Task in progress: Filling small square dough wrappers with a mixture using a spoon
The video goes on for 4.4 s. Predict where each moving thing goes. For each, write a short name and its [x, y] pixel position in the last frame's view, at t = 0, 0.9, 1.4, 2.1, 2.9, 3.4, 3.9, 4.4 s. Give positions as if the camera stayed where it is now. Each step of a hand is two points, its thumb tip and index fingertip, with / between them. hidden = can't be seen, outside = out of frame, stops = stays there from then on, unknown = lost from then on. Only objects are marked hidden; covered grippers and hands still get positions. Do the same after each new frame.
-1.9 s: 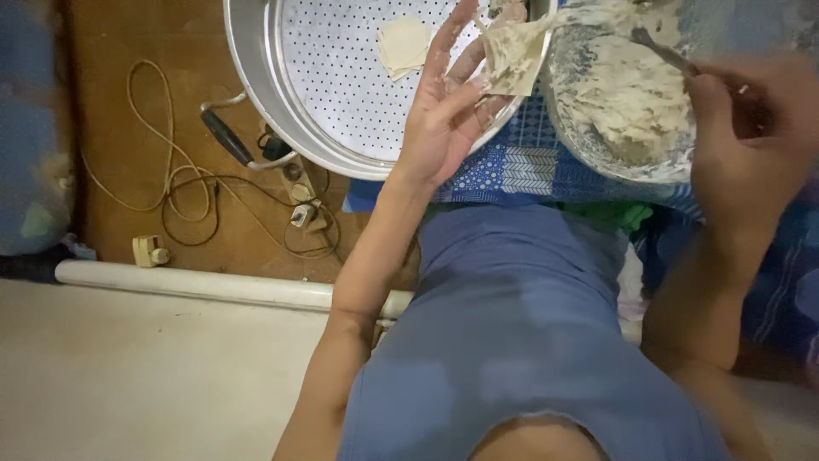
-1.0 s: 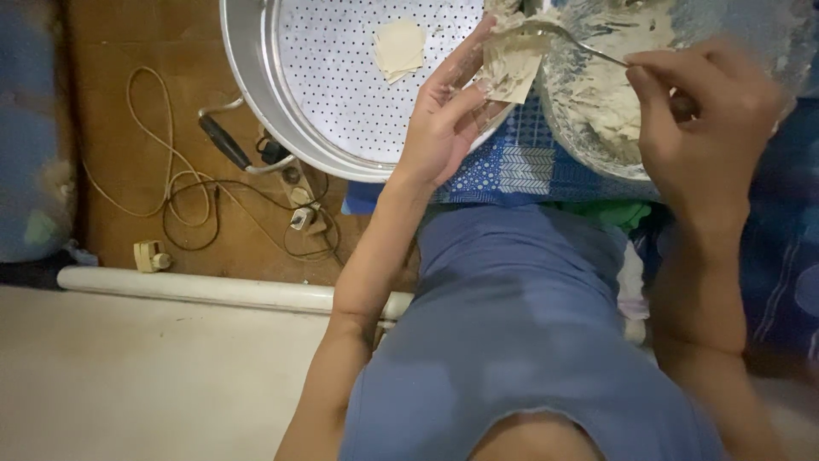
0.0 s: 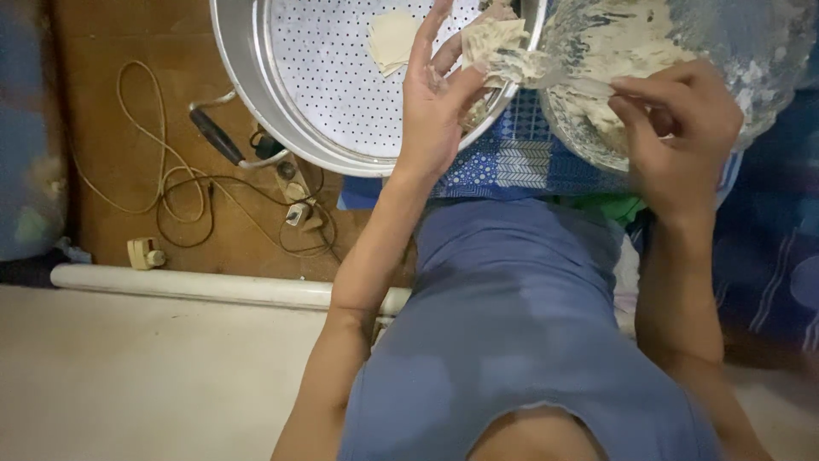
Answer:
metal fork: [578, 83] [600, 61] [569, 87] [556, 93] [582, 75] [694, 75] [645, 88] [646, 95]
square dough wrapper with filling: [493, 49] [479, 37] [470, 33] [476, 37] [484, 36] [471, 55] [479, 74] [484, 73]
left hand: [482, 68]/[445, 4] [489, 69]/[452, 1] [468, 59]/[432, 0] [465, 68]/[433, 3] [450, 48]/[455, 7] [438, 70]/[440, 22] [453, 71]/[464, 30] [464, 80]/[469, 33]
right hand: [615, 89]/[619, 86] [635, 78]/[634, 80] [608, 98]/[610, 96] [585, 101]/[587, 96] [616, 80]/[620, 74] [726, 80]/[723, 86] [654, 78]/[687, 105] [650, 93]/[673, 90]

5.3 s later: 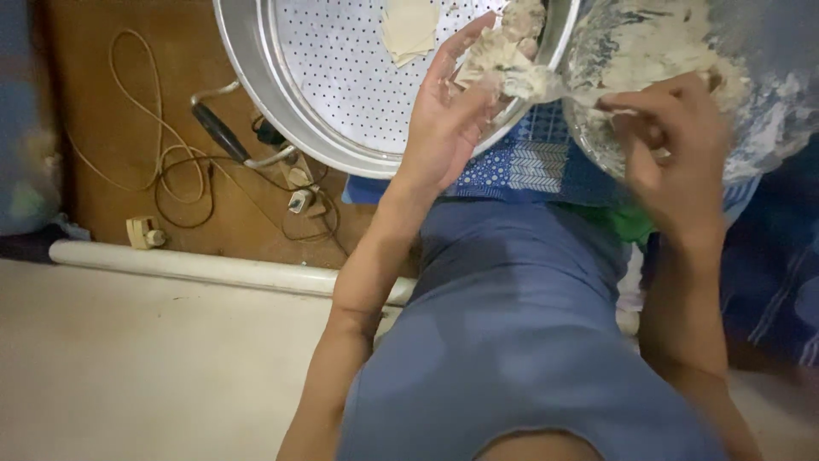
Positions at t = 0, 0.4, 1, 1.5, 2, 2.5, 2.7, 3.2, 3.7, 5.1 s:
metal fork: [580, 95] [578, 103] [620, 78] [597, 97] [700, 105] [666, 101] [657, 105] [647, 108] [581, 111] [582, 106]
square dough wrapper with filling: [491, 61] [487, 68] [489, 62] [496, 71] [489, 70] [502, 80] [506, 83] [503, 75] [501, 67] [488, 73]
left hand: [495, 87]/[485, 25] [489, 78]/[479, 27] [485, 73]/[469, 17] [493, 83]/[474, 20] [485, 79]/[473, 23] [504, 91]/[498, 25] [509, 89]/[507, 26] [509, 82]/[504, 30] [487, 79]/[476, 11] [486, 90]/[453, 12]
right hand: [618, 115]/[605, 107] [618, 113]/[607, 106] [668, 99]/[660, 86] [639, 115]/[632, 104] [740, 117]/[739, 113] [701, 87]/[706, 136] [685, 95]/[702, 113] [694, 118]/[684, 126] [618, 133]/[608, 123] [620, 123]/[616, 112]

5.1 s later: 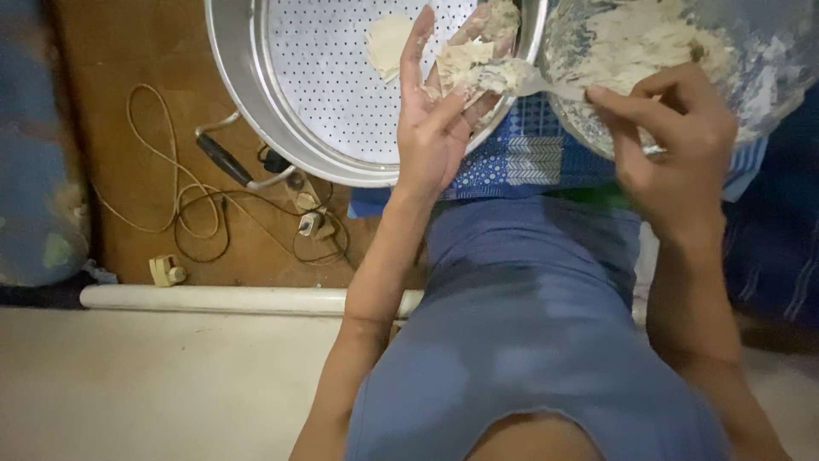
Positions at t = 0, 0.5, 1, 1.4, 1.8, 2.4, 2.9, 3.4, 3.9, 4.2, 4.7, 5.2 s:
metal fork: [563, 90] [577, 71] [592, 70] [612, 73] [555, 89] [581, 91] [636, 66] [685, 79] [651, 68] [657, 71] [657, 63] [551, 89]
square dough wrapper with filling: [466, 69] [476, 56] [478, 53] [478, 53] [470, 54] [461, 68] [451, 67] [473, 72] [485, 81] [485, 77] [478, 81] [480, 90]
left hand: [466, 86]/[425, 17] [471, 83]/[427, 19] [466, 77]/[422, 16] [454, 72]/[409, 12] [449, 76]/[401, 14] [436, 83]/[451, 18] [436, 85]/[429, 15] [456, 75]/[467, 26] [480, 95]/[488, 38] [472, 82]/[490, 32] [457, 83]/[473, 31] [451, 81]/[482, 46]
right hand: [604, 100]/[597, 90] [614, 77]/[611, 72] [635, 78]/[636, 71] [649, 75]/[645, 76] [591, 93]/[583, 86] [618, 94]/[617, 87] [688, 77]/[692, 68] [706, 70]/[730, 72] [668, 53]/[702, 63] [660, 65]/[699, 67] [689, 70]/[695, 69] [593, 90]/[580, 85]

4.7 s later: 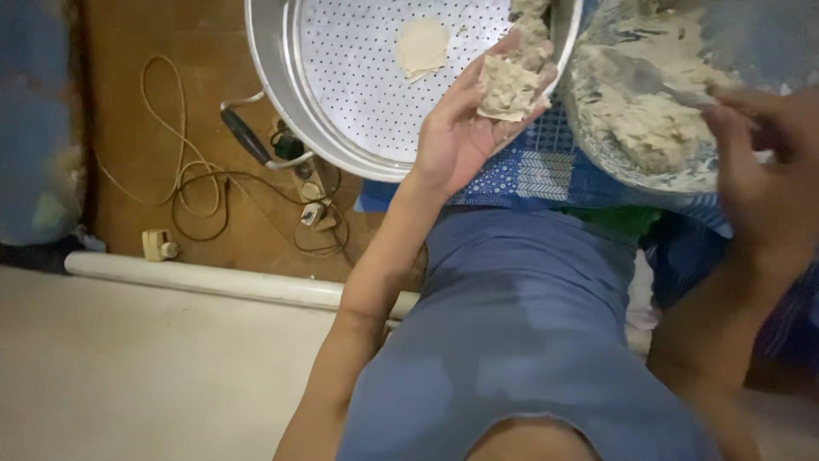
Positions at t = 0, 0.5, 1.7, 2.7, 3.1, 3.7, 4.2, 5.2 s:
metal fork: [678, 93] [578, 104] [616, 107] [638, 119] [704, 110] [678, 108] [669, 114] [600, 106]
square dough wrapper with filling: [508, 88] [509, 97] [507, 92] [511, 103] [513, 104] [521, 102] stops
left hand: [488, 87]/[510, 40] [483, 85]/[517, 56] [500, 92]/[514, 50] [499, 98]/[517, 57] [503, 101]/[527, 70] [512, 93]/[533, 70] [508, 92]/[523, 57] [509, 87]/[536, 58]
right hand: [708, 104]/[715, 104] [618, 110]/[607, 104] [656, 131]/[649, 119] [692, 142]/[679, 129] [731, 111]/[750, 112] [695, 103]/[710, 106] [688, 115]/[702, 109] [649, 128]/[635, 119]

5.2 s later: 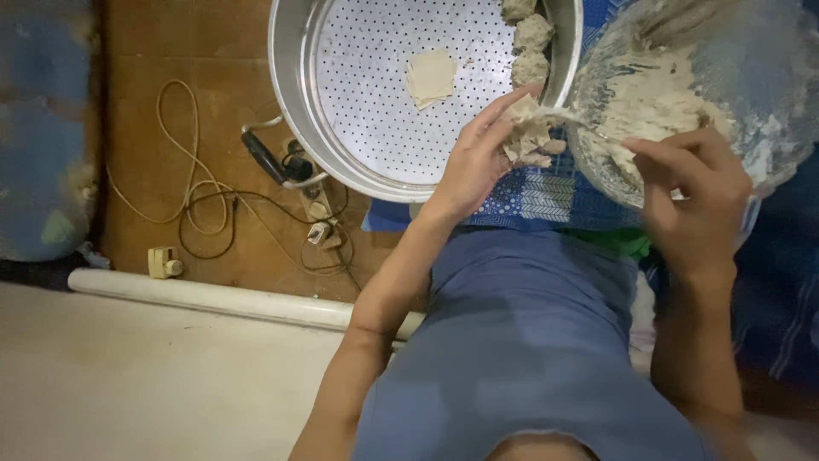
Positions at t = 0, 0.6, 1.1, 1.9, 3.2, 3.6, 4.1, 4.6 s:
metal fork: [598, 133] [594, 141] [603, 147] [634, 137] [575, 149] [585, 152] [622, 147] [590, 153]
square dough wrapper with filling: [527, 124] [528, 122] [521, 119] [513, 112] stops
left hand: [512, 115]/[537, 89] [509, 116]/[544, 88] [518, 117]/[533, 88] [506, 111]/[512, 87] [503, 112]/[514, 66] [505, 117]/[509, 65] [503, 114]/[509, 70] [492, 120]/[509, 85]
right hand: [644, 153]/[631, 145] [628, 153]/[620, 148] [637, 154]/[631, 145] [664, 150]/[655, 142] [614, 160]/[602, 151] [632, 171]/[615, 158] [651, 159]/[647, 151] [641, 164]/[616, 155]

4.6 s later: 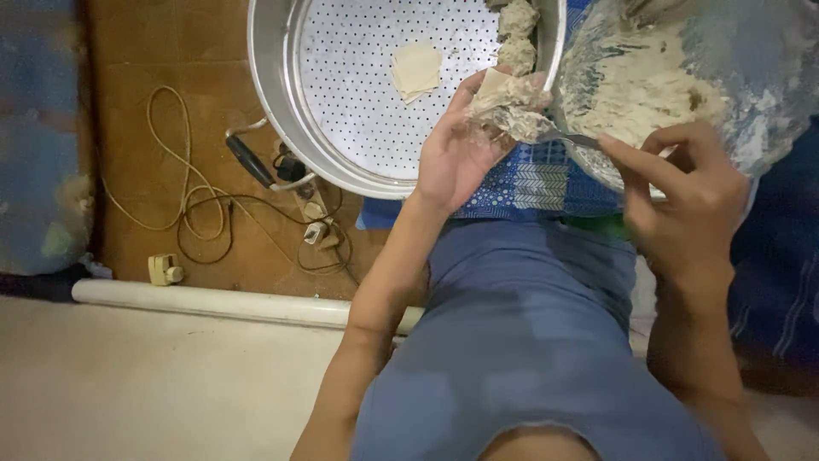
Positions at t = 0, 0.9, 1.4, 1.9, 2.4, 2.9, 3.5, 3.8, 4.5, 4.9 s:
metal fork: [577, 138] [614, 134] [551, 138] [547, 134] [552, 138] [583, 139] [588, 137] [616, 124] [594, 120] [704, 125]
left hand: [476, 110]/[492, 73] [485, 107]/[481, 66] [480, 101]/[459, 43] [470, 99]/[458, 43] [458, 108]/[477, 53] [486, 96]/[506, 73] [494, 100]/[484, 61] [487, 98]/[466, 58] [488, 105]/[480, 59] [494, 105]/[504, 68]
right hand: [631, 147]/[604, 139] [652, 144]/[651, 131] [588, 150]/[579, 138] [584, 150]/[571, 137] [597, 147]/[578, 141] [623, 145]/[611, 141] [631, 145]/[619, 138] [648, 136]/[646, 134] [629, 131]/[624, 124] [733, 128]/[734, 127]

